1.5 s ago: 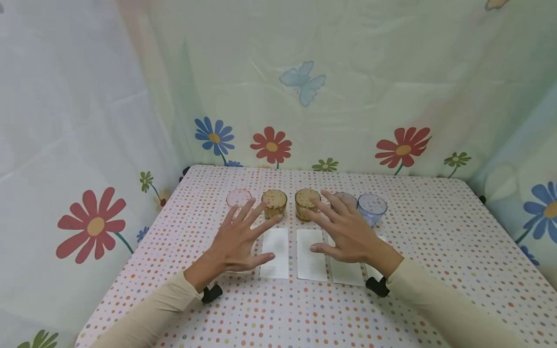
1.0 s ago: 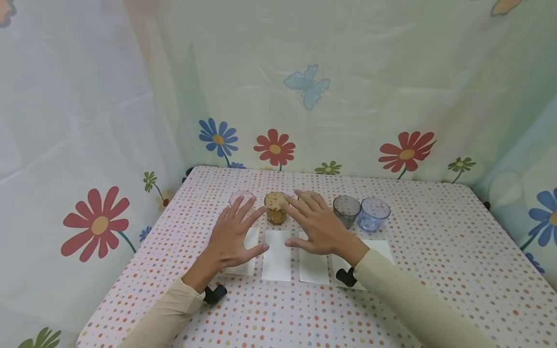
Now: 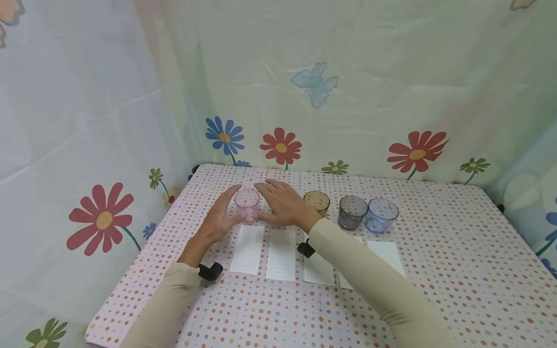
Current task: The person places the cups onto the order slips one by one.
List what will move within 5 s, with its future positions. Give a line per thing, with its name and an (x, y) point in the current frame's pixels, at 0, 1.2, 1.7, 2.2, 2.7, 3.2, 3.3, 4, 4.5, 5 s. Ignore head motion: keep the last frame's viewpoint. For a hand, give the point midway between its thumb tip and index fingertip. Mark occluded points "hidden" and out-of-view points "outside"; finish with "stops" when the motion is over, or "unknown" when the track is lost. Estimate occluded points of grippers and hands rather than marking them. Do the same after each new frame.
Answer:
pink glass cup: (247, 204) (246, 205) (246, 214) (242, 230) (244, 236) stops
left hand: (254, 199) (242, 194) (243, 201) (241, 208) (242, 215) (247, 220) (250, 221) (264, 220) (266, 230) (265, 233)
right hand: (267, 200) (257, 199) (255, 208) (252, 224) (253, 230) (255, 223) (258, 214) (282, 192) (287, 199) (290, 202)

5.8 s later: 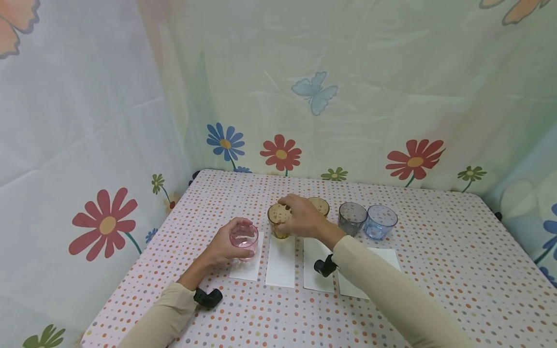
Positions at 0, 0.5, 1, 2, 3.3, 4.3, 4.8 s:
amber glass cup: (279, 220) (279, 235) (280, 242) stops
amber glass cup: (319, 208) (319, 208) (319, 208) (319, 208) (313, 212) (317, 216) (321, 230)
right hand: (289, 215) (290, 230) (290, 237) (294, 219) (323, 201) (328, 209) (331, 223)

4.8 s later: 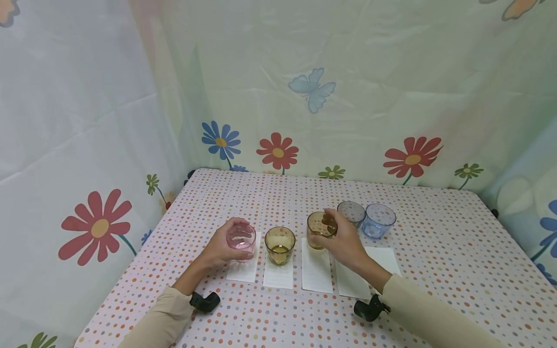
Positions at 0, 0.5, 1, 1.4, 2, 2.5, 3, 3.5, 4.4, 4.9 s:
amber glass cup: (319, 230) (318, 242) (318, 245) stops
gray glass cup: (352, 214) (352, 214) (352, 214) (352, 214) (352, 214) (346, 215) (344, 214) (343, 213) (349, 226) (353, 242)
right hand: (329, 222) (326, 235) (326, 240) (332, 235) (367, 220) (362, 210) unknown

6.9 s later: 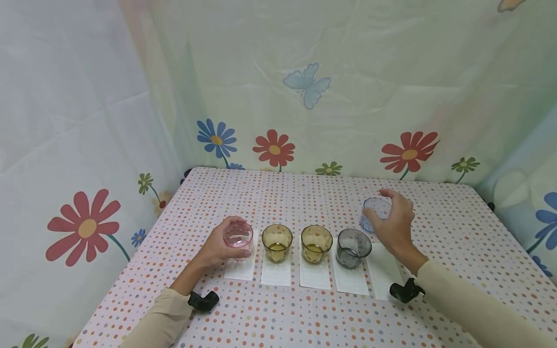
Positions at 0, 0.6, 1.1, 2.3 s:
blue glass cup: (375, 214) (374, 216) (377, 211) (390, 234)
right hand: (385, 199) (388, 202) (387, 199) (398, 223)

